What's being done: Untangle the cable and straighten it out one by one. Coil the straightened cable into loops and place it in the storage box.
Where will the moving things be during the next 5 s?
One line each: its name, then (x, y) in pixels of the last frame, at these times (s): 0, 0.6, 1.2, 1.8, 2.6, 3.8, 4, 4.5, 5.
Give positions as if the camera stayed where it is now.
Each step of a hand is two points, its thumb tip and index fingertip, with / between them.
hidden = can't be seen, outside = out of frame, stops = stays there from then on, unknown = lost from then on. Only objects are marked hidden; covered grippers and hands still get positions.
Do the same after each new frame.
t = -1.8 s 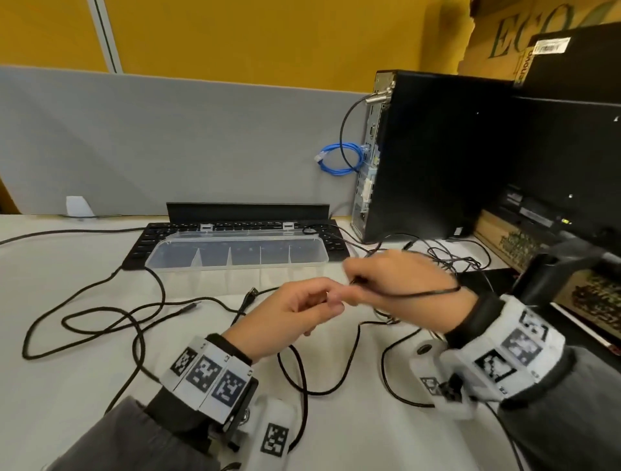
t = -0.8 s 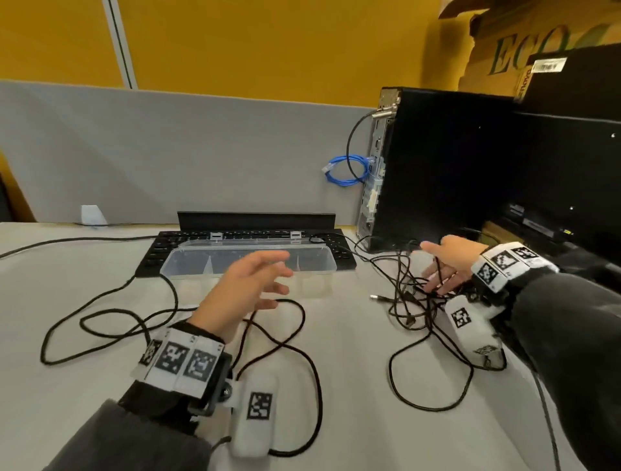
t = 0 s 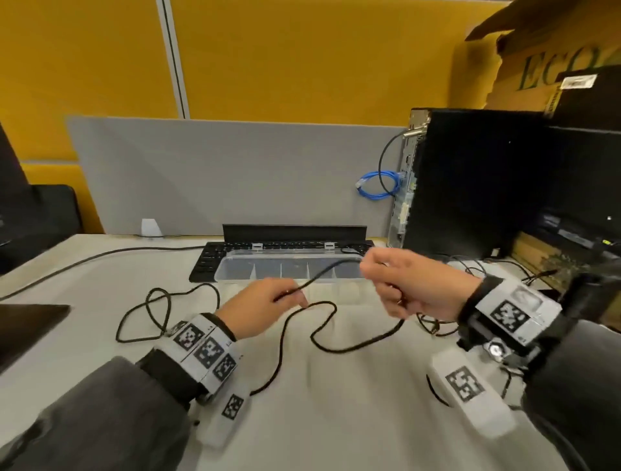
thick black cable: (325, 270) (342, 271) (390, 208) (349, 225) (310, 264) (326, 253) (340, 244) (333, 262) (324, 299)
left hand: (304, 295)/(309, 303) (304, 233)/(293, 257) (278, 235)/(259, 252) (327, 253)/(310, 267) (219, 212)/(216, 217) (275, 253)/(295, 273) (301, 278)/(312, 265) (321, 258)/(342, 252) (319, 285)/(334, 304)
right hand: (359, 268)/(368, 279) (375, 241)/(386, 185) (509, 184)/(508, 201) (385, 219)/(385, 230) (394, 283)/(391, 291) (368, 257)/(367, 264) (384, 248)/(380, 245) (347, 277)/(338, 278) (339, 270)/(339, 282)

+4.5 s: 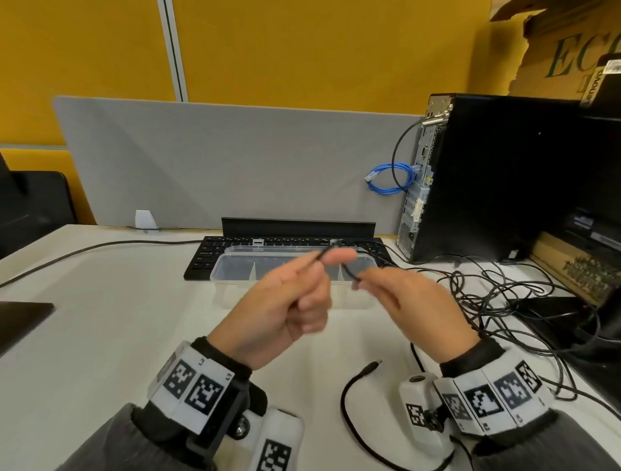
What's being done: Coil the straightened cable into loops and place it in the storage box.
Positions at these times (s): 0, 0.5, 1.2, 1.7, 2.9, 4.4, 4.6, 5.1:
thick black cable: (344, 267) (333, 309) (298, 299) (310, 278) (293, 257) (240, 266) (207, 247) (194, 247)
left hand: (332, 264)/(357, 257) (327, 292)/(343, 314) (281, 244)/(302, 236) (303, 255)/(346, 272) (245, 241)/(240, 269) (229, 250)/(236, 274) (181, 230)/(199, 250) (182, 236)/(203, 256)
right hand: (359, 284)/(348, 283) (352, 279)/(352, 290) (307, 338)/(299, 345) (336, 284)/(324, 298) (345, 295)/(340, 225) (458, 238)/(475, 260) (473, 222)/(491, 228) (467, 221)/(473, 170)

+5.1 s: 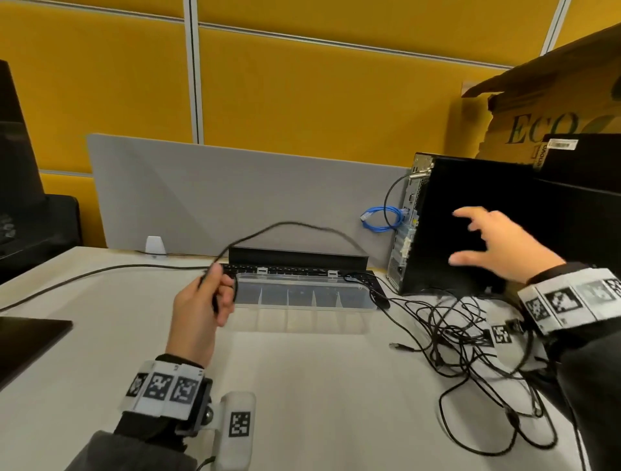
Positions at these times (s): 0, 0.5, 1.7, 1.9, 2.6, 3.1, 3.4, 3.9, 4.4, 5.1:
thick black cable: (225, 272) (285, 304) (301, 291) (290, 296) (271, 290) (296, 322) (284, 303) (262, 304) (190, 278) (279, 314)
left hand: (215, 263)/(232, 280) (263, 274)/(300, 291) (237, 289)/(224, 304) (235, 289)/(223, 306) (237, 289)/(230, 309) (290, 294)/(305, 331) (271, 279)/(304, 277) (290, 312)/(273, 312) (210, 266)/(200, 288) (278, 285)/(284, 314)
right hand: (447, 259)/(450, 219) (308, 306)/(302, 304) (451, 250)/(446, 285) (450, 261)/(449, 275) (501, 279)/(506, 247) (337, 273)/(327, 276) (292, 357)/(299, 350) (378, 311)/(403, 323) (477, 246)/(482, 252) (346, 274)/(334, 292)

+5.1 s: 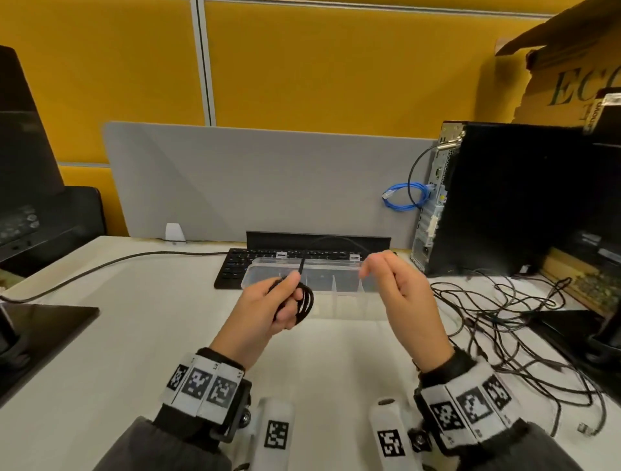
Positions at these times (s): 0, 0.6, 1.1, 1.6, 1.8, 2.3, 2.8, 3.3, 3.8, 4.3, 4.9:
thick black cable: (299, 299) (274, 280) (284, 297) (227, 272) (234, 274) (295, 303) (269, 298) (291, 306) (221, 291) (294, 297) (186, 266)
left hand: (297, 269)/(304, 299) (284, 262)/(295, 256) (277, 250)/(276, 303) (200, 248)/(220, 270) (212, 250)/(234, 274) (286, 254)/(292, 308) (249, 273)/(270, 289) (273, 275)/(291, 300) (197, 274)/(215, 280) (274, 259)/(296, 302) (167, 245)/(171, 258)
right hand: (370, 255)/(358, 275) (305, 334)/(302, 347) (380, 276)/(396, 296) (478, 229)/(471, 233) (487, 215)/(477, 224) (353, 329)/(368, 360) (389, 286)/(377, 299) (352, 281)/(332, 300) (576, 158)/(561, 170) (310, 300)/(318, 241) (459, 264)/(473, 289)

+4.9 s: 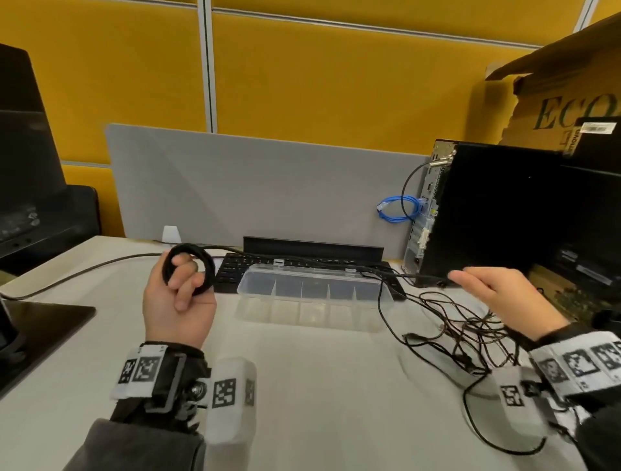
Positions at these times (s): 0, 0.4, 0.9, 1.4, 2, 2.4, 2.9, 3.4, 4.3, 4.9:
thick black cable: (190, 268) (259, 285) (273, 280) (315, 316) (297, 320) (223, 274) (301, 313) (243, 283) (319, 321) (302, 296)
left hand: (172, 247)/(177, 260) (240, 253)/(257, 280) (258, 259)/(285, 254) (311, 275)/(324, 312) (320, 319)/(300, 327) (222, 253)/(223, 272) (307, 294)/(297, 317) (227, 258)/(234, 279) (319, 292)/(323, 319) (300, 274)/(326, 283)
right hand: (448, 274)/(460, 298) (377, 279)/(384, 241) (301, 334)/(289, 343) (344, 304)/(328, 307) (376, 305)/(397, 317) (441, 325)/(451, 352) (340, 304)/(335, 311) (421, 302)/(418, 285) (358, 320)/(342, 298) (337, 358)/(315, 358)

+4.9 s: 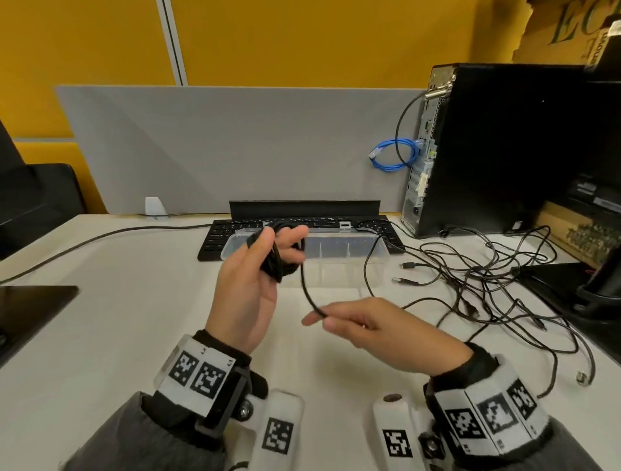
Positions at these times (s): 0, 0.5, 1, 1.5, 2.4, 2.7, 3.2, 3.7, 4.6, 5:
thick black cable: (278, 254) (327, 313) (281, 262) (270, 251) (296, 277) (319, 237) (295, 243) (311, 260) stops
left hand: (272, 230)/(303, 237) (338, 287)/(337, 312) (281, 235)/(308, 257) (266, 225)/(294, 230) (283, 238)/(283, 230) (323, 270)/(325, 249) (274, 230)/(299, 240) (300, 252)/(313, 267) (306, 255)/(326, 269) (306, 256)/(322, 261)
right hand: (321, 318)/(299, 319) (342, 256)/(330, 254) (322, 247)/(312, 261) (280, 317)/(283, 327) (294, 272)/(306, 273) (333, 233)/(313, 257) (305, 262)/(293, 259) (362, 233)/(345, 230) (307, 274)/(317, 232) (315, 248)/(306, 234)

